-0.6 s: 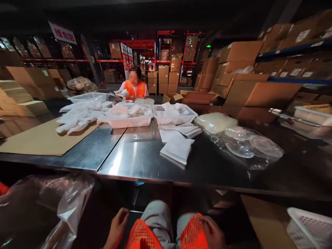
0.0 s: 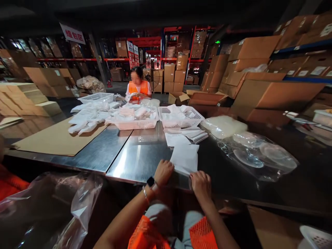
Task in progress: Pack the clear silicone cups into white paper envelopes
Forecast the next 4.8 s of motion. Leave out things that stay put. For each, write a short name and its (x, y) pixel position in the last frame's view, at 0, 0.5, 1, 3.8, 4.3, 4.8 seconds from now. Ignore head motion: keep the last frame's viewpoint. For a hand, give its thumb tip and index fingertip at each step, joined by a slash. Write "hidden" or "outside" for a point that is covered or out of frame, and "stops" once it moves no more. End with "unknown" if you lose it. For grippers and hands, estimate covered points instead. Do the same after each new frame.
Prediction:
white paper envelope: (185, 160) (186, 168) (186, 168) (182, 173) (183, 176) (183, 178)
white adhesive backing strip: hidden hidden hidden hidden (211, 190) outside

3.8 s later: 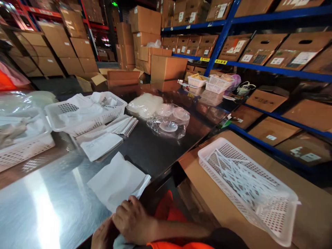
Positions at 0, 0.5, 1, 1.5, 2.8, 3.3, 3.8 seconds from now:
white paper envelope: (119, 182) (120, 184) (122, 187) (119, 185) (115, 190) (115, 190) (120, 186)
white adhesive backing strip: hidden (149, 179) (212, 158) hidden hidden hidden hidden
right hand: (114, 220)/(118, 217) (165, 166)/(158, 170) (205, 157)/(203, 149) (138, 186)/(128, 193) (128, 178)/(136, 185) (124, 174)/(134, 182) (126, 181)/(126, 171)

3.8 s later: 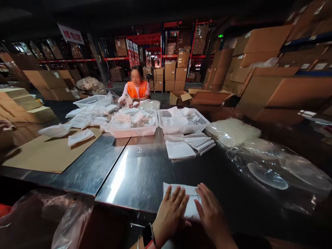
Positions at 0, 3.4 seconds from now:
left hand: (187, 218)/(189, 195) (171, 202)/(181, 190)
right hand: (193, 202)/(194, 191) (195, 216)/(188, 217)

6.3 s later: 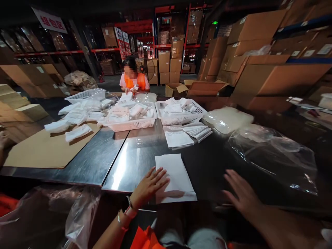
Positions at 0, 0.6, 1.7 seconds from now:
white paper envelope: (174, 178) (173, 174) (178, 172)
left hand: (157, 184)/(169, 179) (157, 180)/(161, 186) (178, 184)/(181, 169)
right hand: (224, 185)/(219, 176) (190, 178)/(185, 184) (183, 172)/(179, 164)

